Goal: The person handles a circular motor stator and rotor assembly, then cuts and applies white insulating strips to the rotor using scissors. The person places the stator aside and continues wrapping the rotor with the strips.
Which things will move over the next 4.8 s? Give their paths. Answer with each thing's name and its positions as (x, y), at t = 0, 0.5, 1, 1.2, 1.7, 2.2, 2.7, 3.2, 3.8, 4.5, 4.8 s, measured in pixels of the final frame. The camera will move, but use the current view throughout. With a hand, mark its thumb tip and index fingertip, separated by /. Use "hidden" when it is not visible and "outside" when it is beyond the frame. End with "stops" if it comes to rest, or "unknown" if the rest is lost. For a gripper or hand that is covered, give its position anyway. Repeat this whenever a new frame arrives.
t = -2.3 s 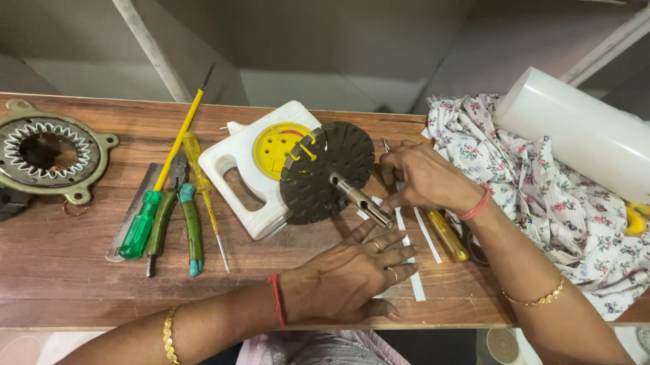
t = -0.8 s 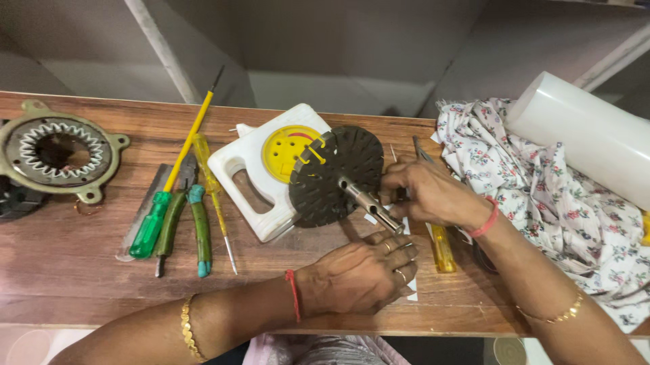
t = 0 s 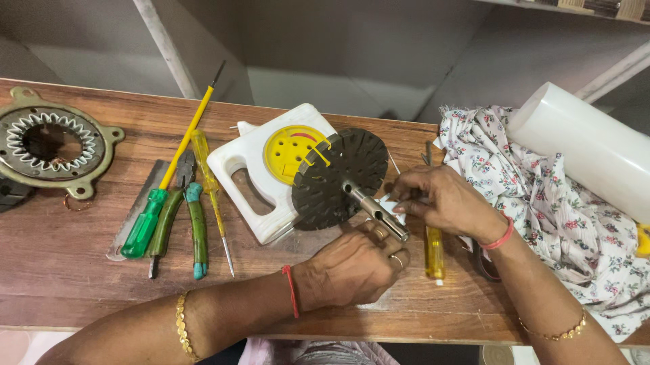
long white insulating strip: (410, 245) (409, 230) (411, 228) (412, 229) (414, 231) (407, 233) stops
left hand: (388, 273)/(390, 262) (402, 272)/(394, 225) (403, 272)/(399, 223) (401, 272)/(400, 222) (403, 266)/(399, 216) (400, 266)/(402, 217) (402, 266)/(401, 219) (398, 268)/(402, 219) (399, 266)/(403, 218) (398, 266)/(401, 223) (406, 311)/(417, 295)
right hand: (399, 211)/(398, 198) (401, 215)/(404, 197) (398, 208)/(403, 199) (405, 207)/(404, 200) (418, 215)/(396, 195) (409, 214)/(398, 195) (407, 213)/(403, 198) (408, 211)/(396, 191) (404, 208)/(403, 195) (408, 208)/(403, 199) (425, 189)/(418, 179)

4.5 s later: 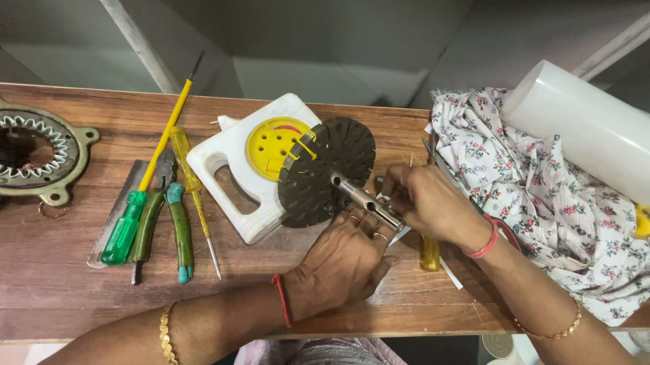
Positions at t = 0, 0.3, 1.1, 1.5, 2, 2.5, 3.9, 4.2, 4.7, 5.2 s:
small white insulating paper piece: hidden (410, 182) (344, 137) (344, 141) (350, 142) (348, 127) (348, 137) (339, 137) (354, 141) (359, 150)
left hand: (388, 263)/(390, 220) (394, 312)/(404, 296) (341, 136)/(337, 91) (338, 136)/(335, 93) (345, 149)/(347, 137) (334, 137)/(338, 132) (315, 91)/(318, 78) (321, 94)/(296, 148) (347, 130)/(327, 150) (355, 138)/(337, 149)
right hand: (397, 204)/(392, 194) (413, 184)/(406, 174) (346, 168)/(353, 114) (360, 158)/(355, 123) (360, 144)/(360, 137) (357, 151)/(358, 114) (354, 142)/(355, 136) (346, 142)/(347, 137) (359, 144)/(362, 145) (365, 157)/(366, 156)

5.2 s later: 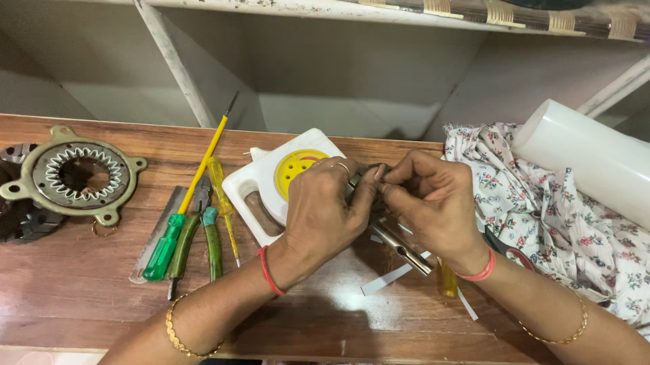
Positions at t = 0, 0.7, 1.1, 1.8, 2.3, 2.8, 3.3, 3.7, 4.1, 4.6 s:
small white insulating paper piece: (382, 181) hidden hidden hidden hidden (382, 187) (383, 200) (377, 198) (374, 202) (374, 206)
left hand: (377, 172)/(361, 181) (378, 175)/(361, 183) (379, 174)/(365, 183) (377, 173)/(364, 188) (378, 171)/(366, 184) (376, 166)/(360, 190) (371, 180)/(357, 196) (359, 183)/(345, 197) (355, 191)/(357, 196) (358, 195)/(353, 202)
right hand: (387, 188)/(388, 188) (386, 188)/(385, 184) (391, 188)/(389, 186) (389, 189)/(388, 184) (386, 188)/(387, 182) (385, 207)/(386, 190) (382, 218)/(394, 189) (374, 212)/(378, 184) stops

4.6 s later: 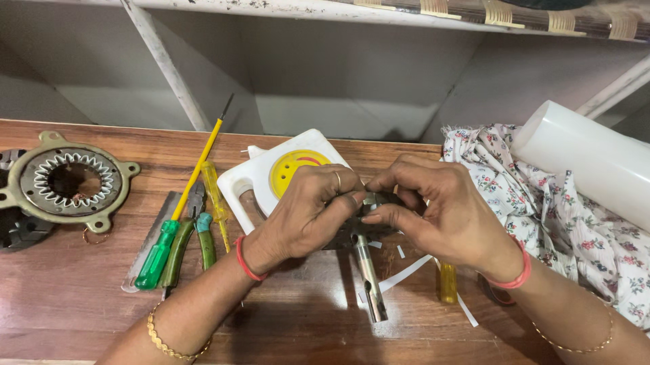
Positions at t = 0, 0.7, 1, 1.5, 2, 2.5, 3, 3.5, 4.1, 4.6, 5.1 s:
small white insulating paper piece: (371, 209) (377, 221) (375, 213) (374, 211) (373, 208) (372, 205) (370, 202) (368, 199) hidden hidden hidden
left hand: (354, 198)/(349, 205) (355, 204)/(345, 208) (352, 194)/(343, 204) (360, 201)/(343, 206) (361, 205)/(348, 205) (355, 192)/(337, 202) (355, 195)/(339, 202) (351, 185)/(340, 196) (356, 193)/(340, 203) (358, 187)/(338, 199) (359, 195)/(342, 204)
right hand: (372, 219)/(376, 193) (371, 244)/(382, 206) (366, 236)/(372, 205) (368, 224)/(376, 204) (382, 232)/(375, 201) (367, 220)/(365, 194) (370, 222)/(375, 199) (368, 221)/(360, 187) (368, 218)/(370, 191) (370, 217)/(368, 191) (369, 224)/(369, 202)

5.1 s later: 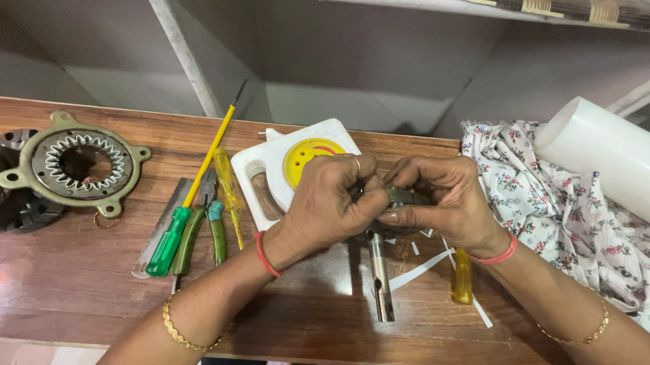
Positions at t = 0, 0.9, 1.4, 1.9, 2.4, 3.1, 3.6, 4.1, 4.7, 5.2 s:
dark slotted rotor disc with steel shaft: (374, 219) (373, 220) (369, 208) (363, 203) (381, 213) (398, 225) (393, 228) (391, 231) stops
small white insulating paper piece: hidden hidden (388, 185) (373, 163) (385, 172) (401, 186) (392, 190) (386, 195) (383, 197) (377, 189)
left hand: (381, 188)/(363, 197) (380, 190)/(362, 198) (370, 169)/(358, 177) (356, 149)/(359, 170) (385, 179)/(395, 174) (395, 190)/(393, 182) (391, 198)/(391, 176) (389, 198)/(385, 184) stops
right hand: (390, 218)/(391, 196) (390, 219)/(396, 197) (381, 207)/(383, 182) (373, 198)/(375, 156) (408, 182)/(382, 158) (426, 187)/(379, 171) (410, 192)/(380, 175) (404, 192)/(381, 182) (400, 197)/(378, 184) (397, 197)/(377, 186)

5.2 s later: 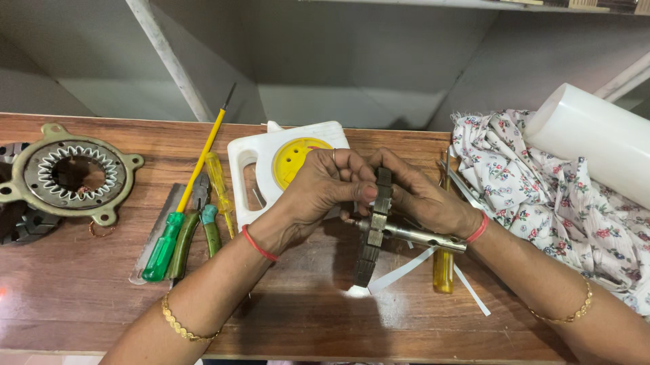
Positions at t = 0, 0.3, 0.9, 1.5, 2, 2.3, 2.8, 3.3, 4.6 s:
dark slotted rotor disc with steel shaft: (377, 228) (374, 221) (346, 205) (353, 214) (363, 209) (366, 208) (365, 209) (361, 205) (350, 208)
small white insulating paper piece: (361, 183) (356, 178) (347, 168) (361, 181) (374, 193) (373, 192) (373, 192) hidden (343, 172)
left hand: (376, 190)/(369, 182) (365, 174)/(363, 174) (359, 186)/(353, 164) (378, 191)/(371, 185) (381, 199)/(369, 182) (378, 199)/(370, 190) (374, 199)/(364, 190) (375, 189)/(363, 183) (351, 204)/(337, 141)
right hand: (382, 190)/(363, 181) (376, 184)/(362, 174) (388, 165)/(374, 183) (395, 183)/(383, 184) (395, 181)/(379, 183) (393, 181)/(378, 183) (390, 181)/(379, 184) (390, 174)/(376, 177) (452, 210)/(436, 199)

